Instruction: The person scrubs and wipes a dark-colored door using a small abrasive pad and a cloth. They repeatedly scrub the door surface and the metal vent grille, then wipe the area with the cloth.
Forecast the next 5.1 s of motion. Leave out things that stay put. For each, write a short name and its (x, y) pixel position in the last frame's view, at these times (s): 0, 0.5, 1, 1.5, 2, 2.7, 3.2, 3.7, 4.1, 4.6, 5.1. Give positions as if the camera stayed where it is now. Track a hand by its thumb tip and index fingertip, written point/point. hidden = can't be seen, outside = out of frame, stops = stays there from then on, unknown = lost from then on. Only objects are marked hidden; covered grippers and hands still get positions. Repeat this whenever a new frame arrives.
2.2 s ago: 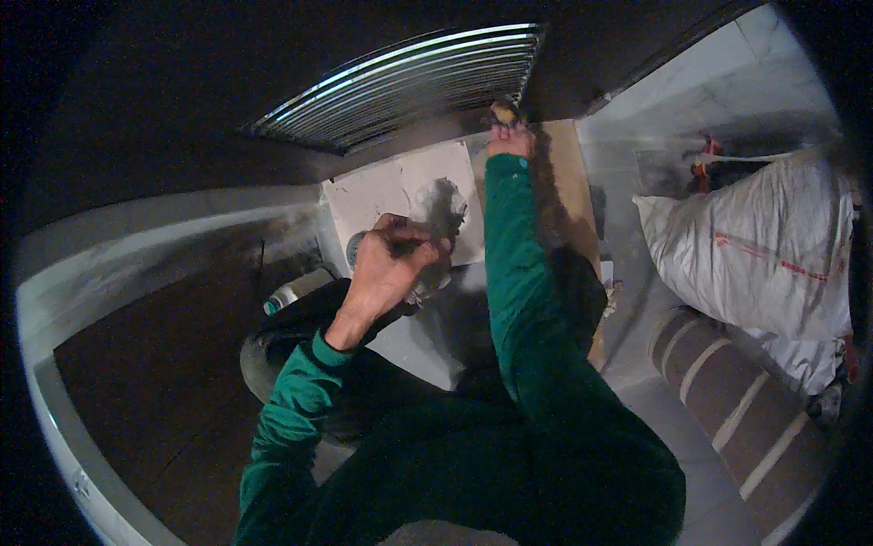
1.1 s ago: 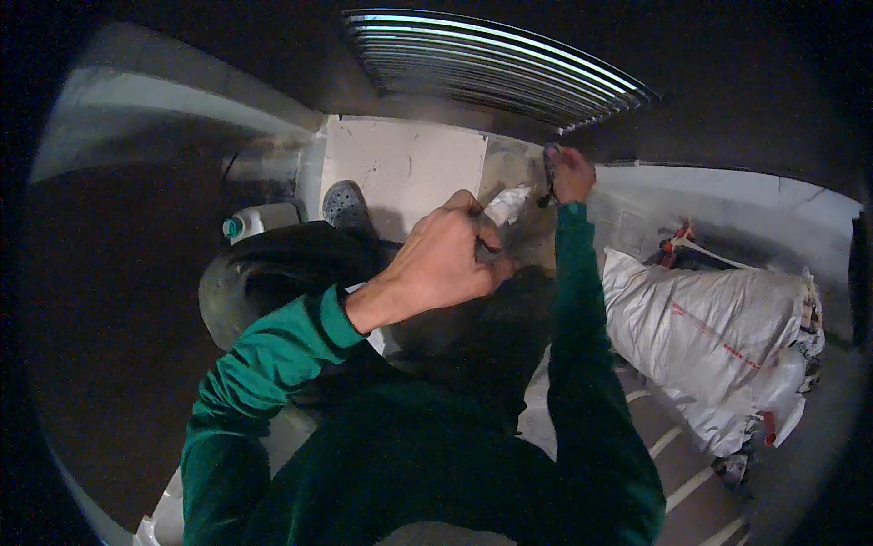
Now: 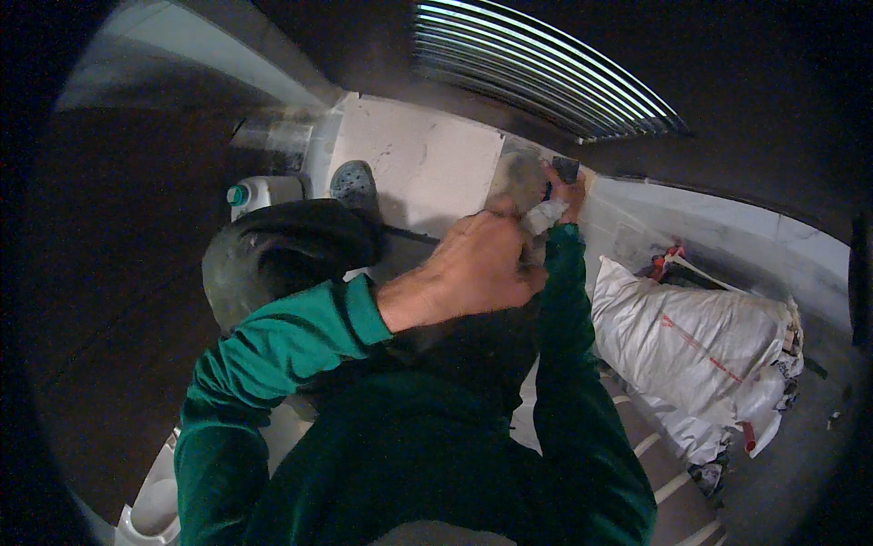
crumpled white cloth: (542, 218) (541, 220) (545, 224) (543, 229) (536, 225) (533, 219) (502, 233) (483, 242) (533, 157) (542, 161) (527, 216)
small gray abrasive pad: (563, 172) (582, 154) (580, 152) (562, 185) (564, 148) (577, 152) (514, 265) (518, 281) (527, 273) (509, 278) (515, 271)
left hand: (539, 273)/(520, 262) (533, 282)/(525, 267) (535, 288)/(524, 267) (533, 286)/(523, 272) (524, 278)/(522, 268) (521, 269)/(518, 253) (513, 214)/(529, 184) (496, 205)/(488, 209) (540, 135)/(531, 125) (543, 142)/(546, 118) (535, 191)/(542, 187)
right hand: (550, 168)/(550, 170) (576, 154)/(585, 150) (572, 149)/(581, 146) (566, 164)/(572, 158) (573, 138)/(567, 134) (579, 154)/(576, 146) (529, 243)/(523, 235) (519, 263)/(515, 259) (538, 259)/(531, 251) (515, 265)/(509, 258) (522, 258)/(517, 252)

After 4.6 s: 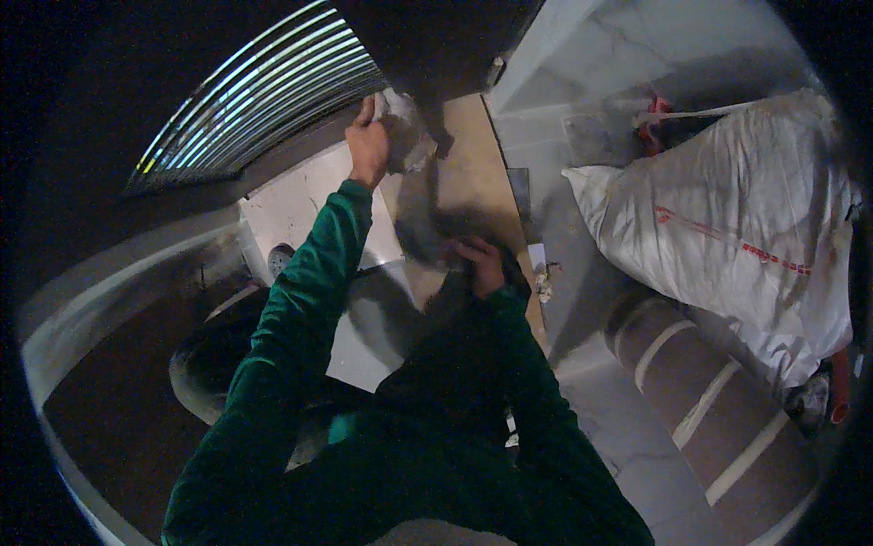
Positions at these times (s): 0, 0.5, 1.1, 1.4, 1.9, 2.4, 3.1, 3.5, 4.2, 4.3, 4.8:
crumpled white cloth: (404, 131) (418, 197) hidden outside outside (241, 60) (208, 250) (214, 262) (222, 255) (224, 251) (231, 253)
small gray abrasive pad: (461, 262) (456, 253) (460, 259) (460, 249) (503, 242) (479, 224) hidden outside hidden outside hidden
left hand: (385, 115)/(375, 91) (405, 169)/(415, 158) unknown
right hand: (457, 246)/(451, 241) (453, 237)/(449, 233) (453, 231)/(448, 227) (458, 228)/(454, 224) (509, 227)/(505, 214) (476, 214)/(478, 188) unknown

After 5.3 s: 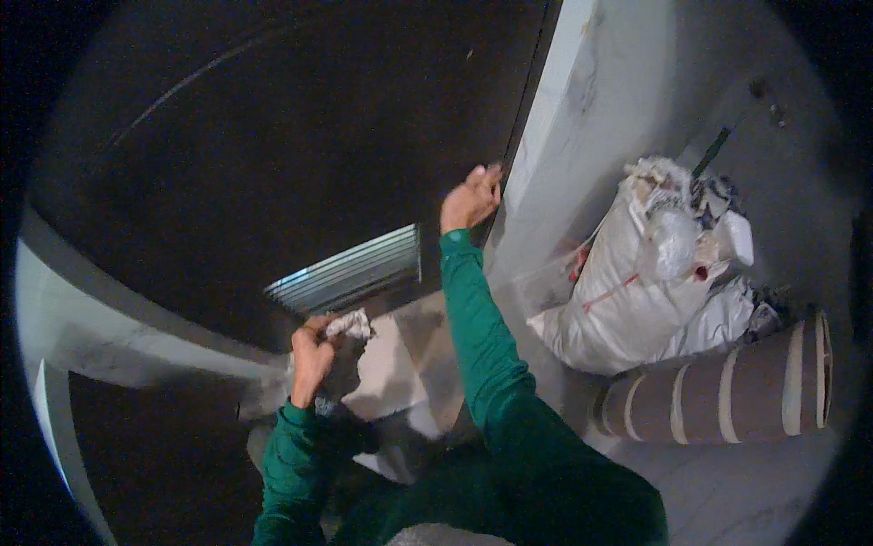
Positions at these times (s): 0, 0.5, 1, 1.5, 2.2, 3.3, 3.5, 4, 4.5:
crumpled white cloth: (346, 344) (355, 339) (341, 355) (348, 351) (347, 355) (349, 347) (350, 339) (223, 80) (435, 197)
small gray abrasive pad: (490, 176) (488, 171) (494, 159) (483, 187) (470, 220) (464, 170) (461, 201) (429, 265) (474, 375)
left hand: (334, 338)/(336, 319) (340, 333)/(344, 312) (332, 346)/(333, 331) (340, 342)/(342, 328) (346, 349)/(345, 335) (327, 319)/(336, 317) (321, 311)/(342, 311) (193, 115)/(186, 91) (438, 212)/(456, 200)
right hand: (479, 160)/(499, 158) (472, 154)/(494, 151) (475, 148)/(499, 141) (448, 102)/(482, 93) (461, 211)/(474, 209) (430, 166)/(460, 156) (447, 191)/(459, 190) (436, 251)/(440, 245) (479, 364)/(475, 367)

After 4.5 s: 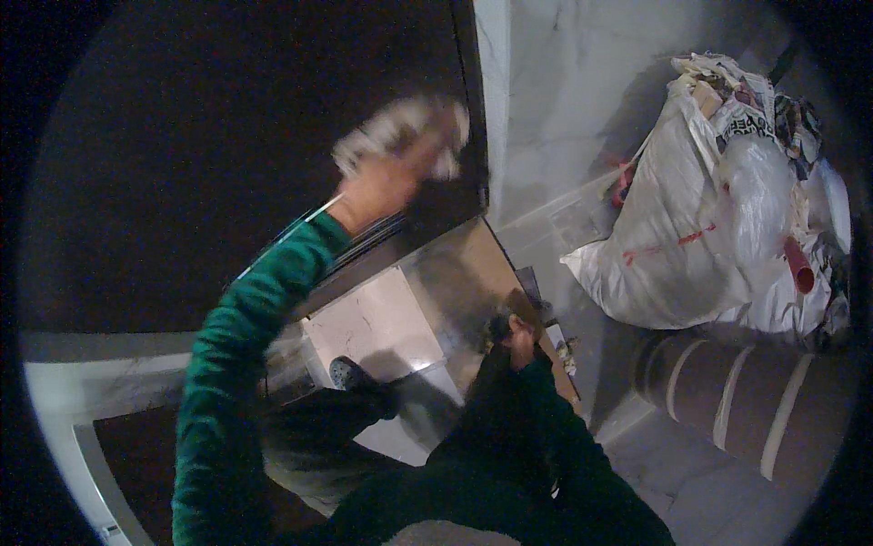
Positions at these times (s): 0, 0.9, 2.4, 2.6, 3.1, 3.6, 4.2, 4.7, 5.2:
crumpled white cloth: (404, 136) (410, 119) (237, 75) (247, 75) (250, 74) hidden (411, 110) (454, 200) (363, 315)
small gray abrasive pad: (505, 328) (502, 320) (507, 309) (509, 310) (511, 308) (496, 312) (496, 317) (496, 330) (501, 320)
left hand: (411, 155)/(434, 134) (408, 151)/(438, 124) (269, 107)/(278, 28) (286, 126)/(307, 60) (278, 113)/(299, 44) unknown

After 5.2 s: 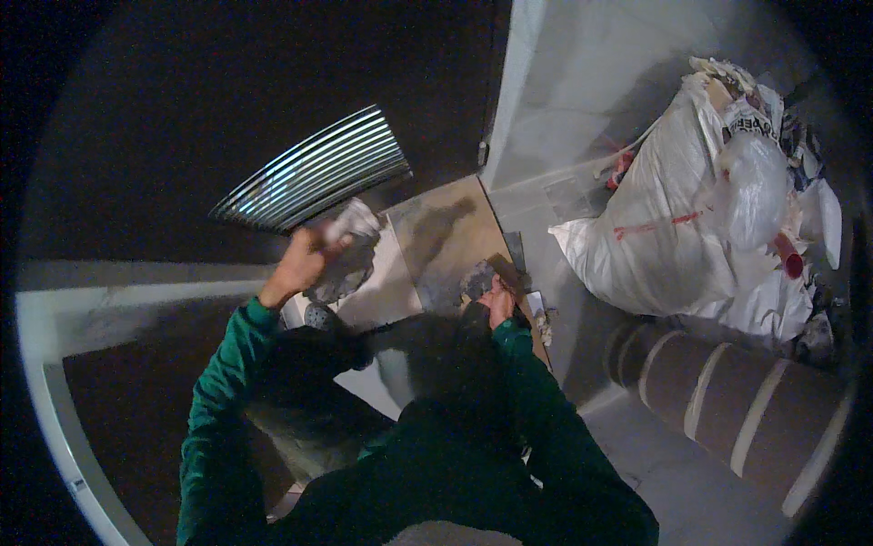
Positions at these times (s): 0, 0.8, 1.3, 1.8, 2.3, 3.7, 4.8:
crumpled white cloth: (346, 250) (325, 277) (320, 275) (317, 275) (317, 279) (309, 286) (307, 270)
small gray abrasive pad: (480, 281) (446, 236) (456, 159) (446, 159) (460, 211) (471, 200) (485, 137)
left hand: (350, 239)/(347, 232) (318, 267)/(326, 254) (312, 272)/(315, 256) (303, 274)/(306, 261) (306, 273)/(297, 260) (294, 286)/(286, 273) (300, 266)/(303, 255)
right hand: (491, 275)/(486, 281) (452, 233)/(447, 232) (448, 154)/(448, 150) (445, 154)/(441, 148) (470, 202)/(466, 196) (487, 199)/(483, 192) (477, 131)/(484, 130)

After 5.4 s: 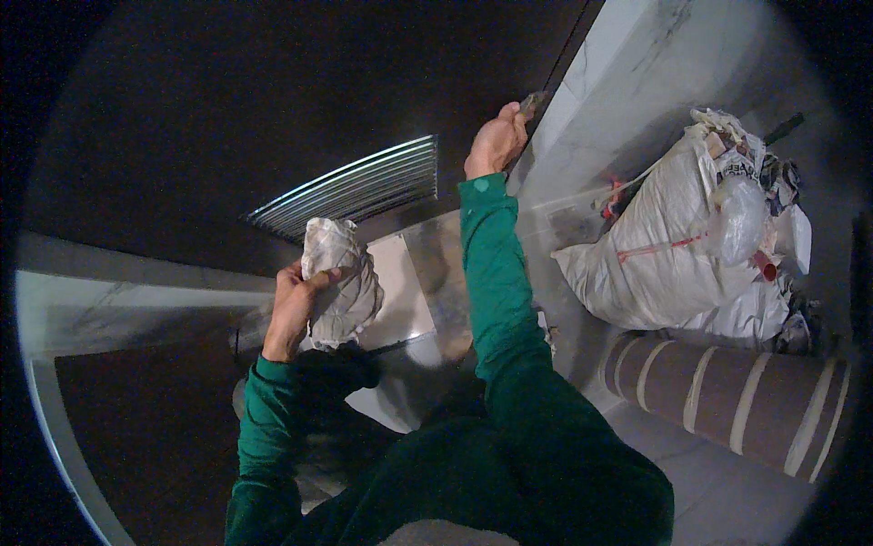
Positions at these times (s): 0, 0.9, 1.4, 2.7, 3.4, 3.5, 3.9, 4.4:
small gray abrasive pad: (529, 108) (482, 180) (488, 177) (509, 158) (508, 157) (508, 157) (503, 161) (505, 154)
right hand: (513, 119)/(520, 117) (496, 156)/(521, 126) (503, 151)/(524, 120) (524, 122)/(520, 129) (522, 121)/(520, 132) (525, 120)/(521, 132) (512, 127)/(519, 141) (527, 130)/(514, 130)

